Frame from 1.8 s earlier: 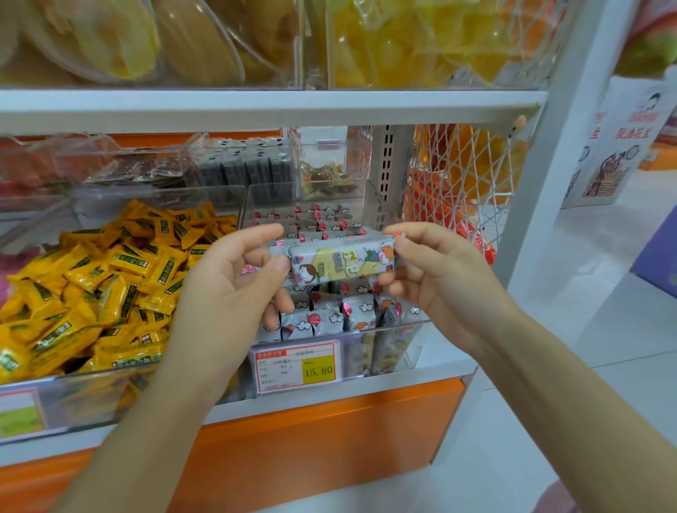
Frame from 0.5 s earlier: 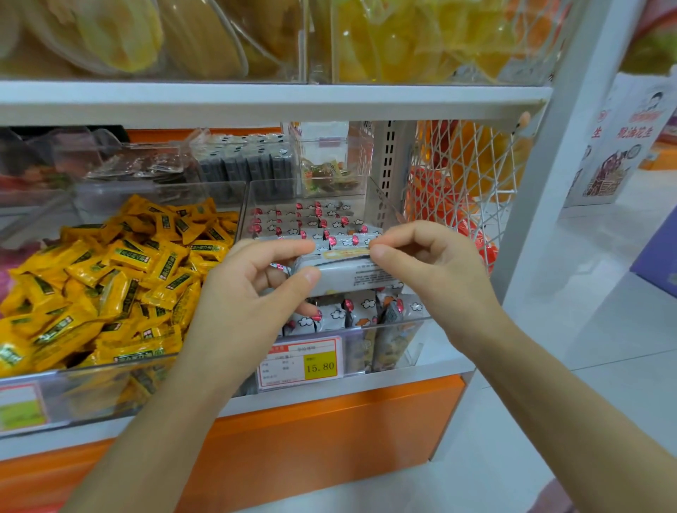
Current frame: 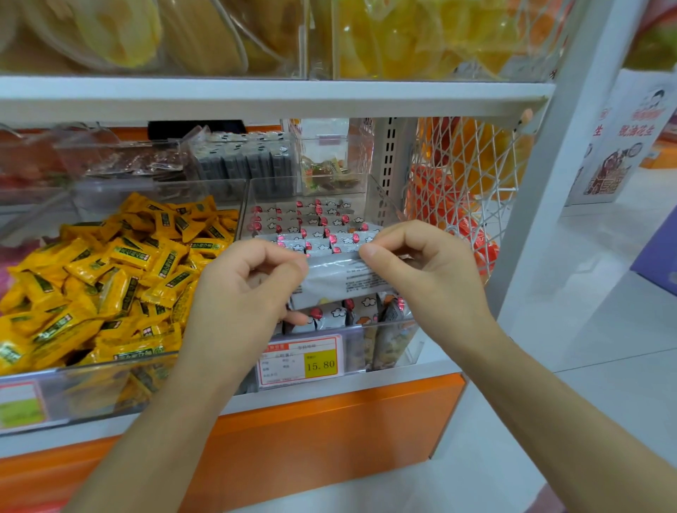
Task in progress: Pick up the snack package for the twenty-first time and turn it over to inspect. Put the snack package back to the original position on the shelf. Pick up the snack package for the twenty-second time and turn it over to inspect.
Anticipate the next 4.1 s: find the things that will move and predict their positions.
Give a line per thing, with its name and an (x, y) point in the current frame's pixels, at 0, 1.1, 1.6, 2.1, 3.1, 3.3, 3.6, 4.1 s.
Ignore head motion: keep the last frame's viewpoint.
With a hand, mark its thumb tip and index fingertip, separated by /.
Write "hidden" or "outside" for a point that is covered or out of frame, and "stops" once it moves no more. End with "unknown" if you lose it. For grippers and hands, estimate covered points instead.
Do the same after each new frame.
silver cartoon snack packet: (338, 278) (352, 229) (336, 247) (325, 262) hidden hidden hidden hidden
silver cartoon snack packet: hidden hidden hidden hidden (340, 233) (357, 226) (352, 250) (337, 241)
left hand: (302, 258)/(310, 264) (319, 278)/(310, 256) (310, 278)/(304, 275) (304, 273)/(304, 269) (287, 263)/(291, 243) (308, 253)/(301, 211) (310, 253)/(323, 235) (265, 241)/(289, 234)
right hand: (362, 249)/(366, 260) (370, 208)/(370, 174) (333, 235)/(338, 205) (306, 269)/(314, 246) (359, 195)/(362, 201) (400, 191)/(402, 199) (401, 216)/(400, 233) (397, 243)/(375, 234)

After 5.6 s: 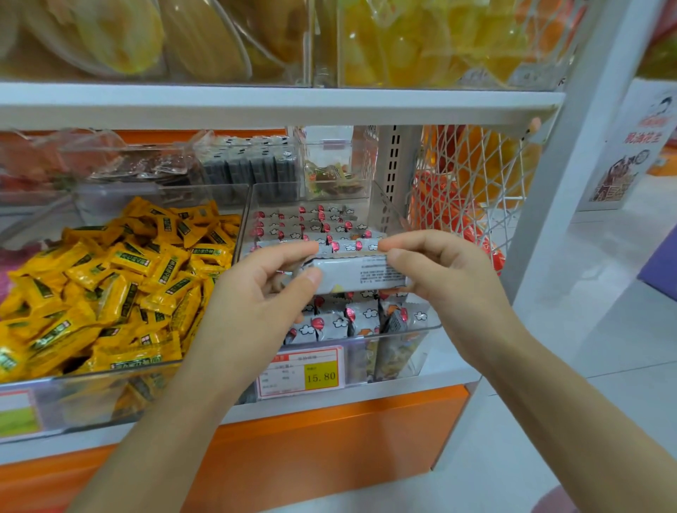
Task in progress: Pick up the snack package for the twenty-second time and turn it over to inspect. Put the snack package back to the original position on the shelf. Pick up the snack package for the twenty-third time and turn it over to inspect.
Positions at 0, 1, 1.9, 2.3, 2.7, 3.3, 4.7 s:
silver cartoon snack packet: (352, 272) (347, 285) (336, 249) (375, 228) (333, 248) (319, 258) hidden
left hand: (315, 268)/(324, 233) (301, 252)/(308, 277) (312, 254)/(319, 224) (343, 281)/(330, 256) (339, 286)/(335, 275) (312, 279)/(297, 250) (288, 239)/(312, 252)
right hand: (384, 252)/(378, 248) (376, 250)/(375, 277) (367, 274)/(368, 228) (392, 221)/(401, 195) (329, 237)/(338, 206) (330, 234)/(310, 239) (401, 234)/(395, 248)

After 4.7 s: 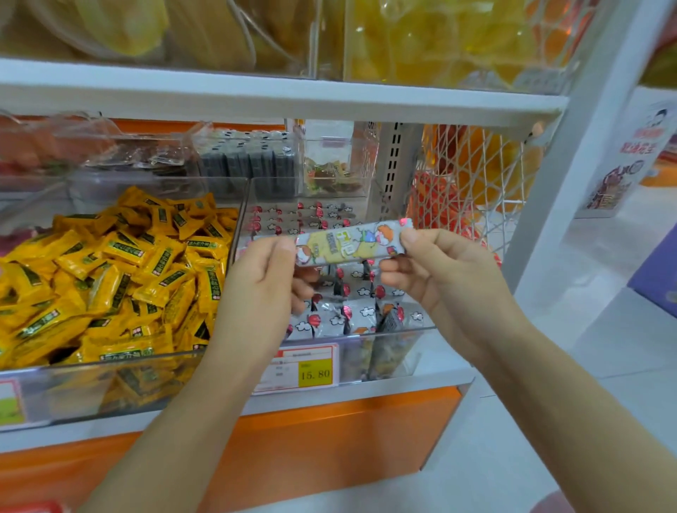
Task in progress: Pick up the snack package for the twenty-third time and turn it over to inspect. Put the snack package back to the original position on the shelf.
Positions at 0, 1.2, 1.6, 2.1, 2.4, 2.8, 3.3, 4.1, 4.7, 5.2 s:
silver cartoon snack packet: (349, 243) (353, 243) (351, 258) (350, 273) (349, 271) (347, 246) (382, 219) (324, 235) (309, 251) hidden
left hand: (286, 234)/(310, 248) (295, 237)/(312, 223) (322, 258)/(327, 232) (326, 254)/(322, 256) (315, 244)/(313, 266) (305, 239)/(314, 224) (338, 251)/(328, 249) (339, 278)/(328, 274) (310, 262)/(296, 233) (309, 265)/(296, 238)
right hand: (400, 233)/(394, 247) (394, 245)/(391, 234) (387, 246)/(383, 235) (379, 248)/(379, 263) (378, 245)/(376, 260) (370, 261)/(375, 212) (394, 218)/(412, 195) (314, 234)/(324, 199) (329, 224)/(306, 231) (305, 214)/(307, 218)

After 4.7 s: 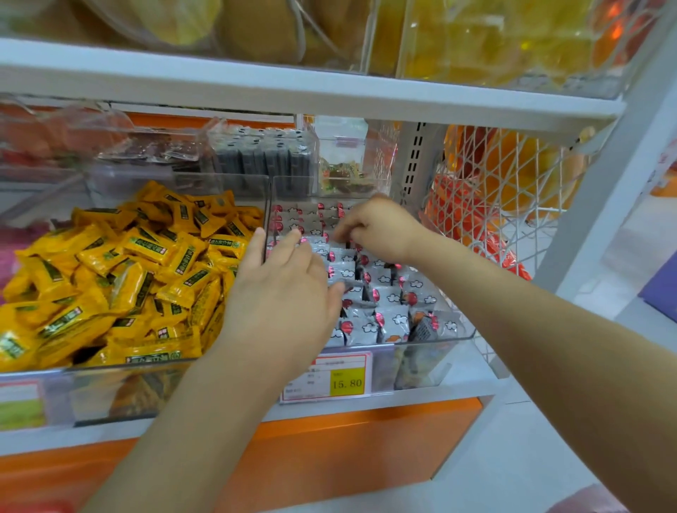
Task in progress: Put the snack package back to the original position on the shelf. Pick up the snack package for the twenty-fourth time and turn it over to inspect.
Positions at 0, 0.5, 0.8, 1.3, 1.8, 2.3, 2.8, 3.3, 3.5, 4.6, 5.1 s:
silver cartoon snack packet: hidden (338, 232) (366, 209) (394, 249) (383, 235) (404, 234) (397, 245) (405, 268) (400, 271) (423, 216) (423, 218)
left hand: (345, 266)/(325, 235) (343, 269)/(324, 239) (350, 256)/(346, 215) (352, 240)/(354, 219) (319, 226)/(329, 229) (353, 247)/(371, 224) (362, 247)/(367, 225) (376, 260)/(382, 240) (372, 244)/(366, 261) (334, 231)/(331, 203) (354, 248)/(337, 263)
right hand: (354, 226)/(329, 232) (330, 215)/(331, 219) (389, 180)/(386, 184) (450, 225)/(450, 240) (439, 238)/(434, 234) (455, 239)/(452, 230) (437, 247)/(443, 221) (432, 243)/(429, 255) (423, 244)/(422, 259) (435, 212)/(455, 176) (437, 212)/(456, 179)

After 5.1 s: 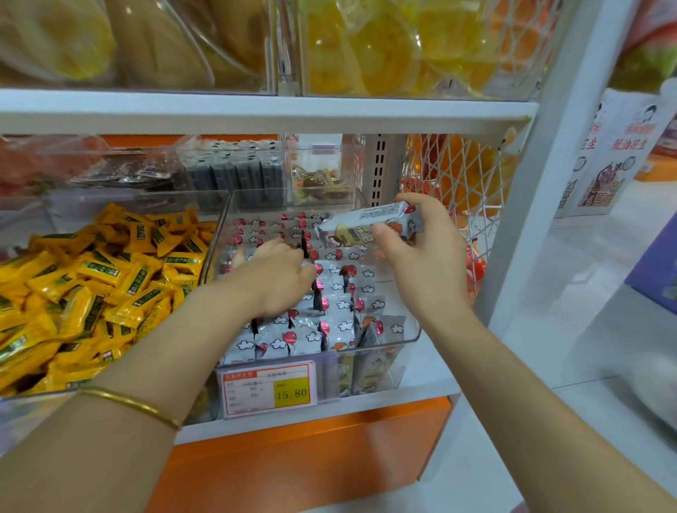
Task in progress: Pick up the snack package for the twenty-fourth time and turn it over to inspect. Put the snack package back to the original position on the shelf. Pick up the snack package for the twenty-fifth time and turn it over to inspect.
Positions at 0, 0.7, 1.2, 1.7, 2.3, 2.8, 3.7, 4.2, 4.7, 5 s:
silver cartoon snack packet: (366, 224) (299, 239) hidden hidden hidden hidden hidden hidden hidden hidden
silver cartoon snack packet: hidden hidden hidden (297, 216) (338, 250) (326, 246) (343, 253) (340, 257) (344, 273) (337, 286)
left hand: (310, 257)/(298, 272) (307, 273)/(300, 254) (293, 267)/(278, 238) (291, 265)/(279, 242) (275, 246)/(287, 236) (256, 233)/(274, 251) (295, 262)/(298, 248) (299, 275)/(310, 235) (317, 279)/(322, 250) (314, 259)/(303, 280)
right hand: (378, 218)/(396, 184) (288, 247)/(290, 224) (304, 223)/(287, 232) (303, 185)/(306, 198) (386, 230)/(381, 239) (387, 248)/(383, 247) (402, 244)/(386, 231) (382, 256)/(383, 242) (377, 247)/(379, 256) (361, 255)/(362, 268)

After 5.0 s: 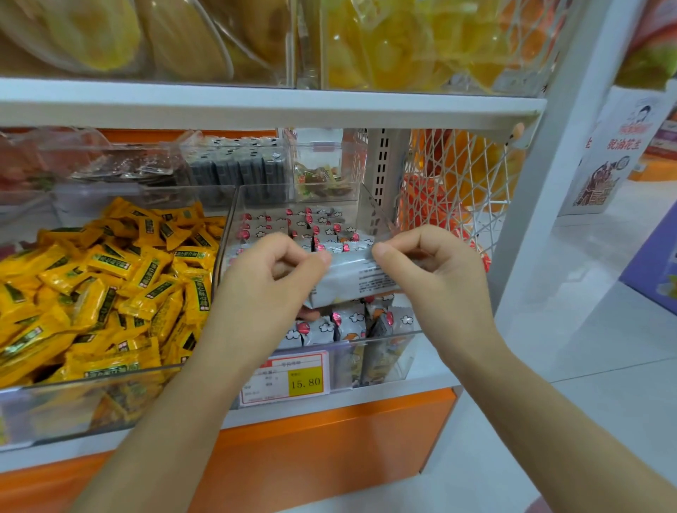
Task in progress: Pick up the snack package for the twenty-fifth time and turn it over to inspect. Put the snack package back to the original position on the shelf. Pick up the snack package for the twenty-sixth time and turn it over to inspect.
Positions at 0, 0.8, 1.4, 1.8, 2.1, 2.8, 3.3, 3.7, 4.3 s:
silver cartoon snack packet: (350, 277) (336, 242) (387, 220) (383, 221) (348, 188) (302, 233) hidden hidden hidden
silver cartoon snack packet: hidden hidden hidden hidden hidden hidden (296, 217) (322, 197) (345, 236)
left hand: (328, 251)/(316, 271) (321, 250)/(312, 222) (329, 236)/(308, 232) (328, 240)/(311, 238) (329, 252)/(316, 246) (324, 258)/(305, 237) (324, 260)/(304, 241) (302, 238)/(294, 221) (288, 235)/(303, 240)
right hand: (373, 246)/(376, 259) (362, 254)/(363, 213) (399, 211)/(414, 207) (397, 210)/(410, 209) (347, 174)/(356, 169) (300, 226)/(296, 230) (291, 204)/(291, 210) (348, 173)/(343, 177) (390, 224)/(390, 231)

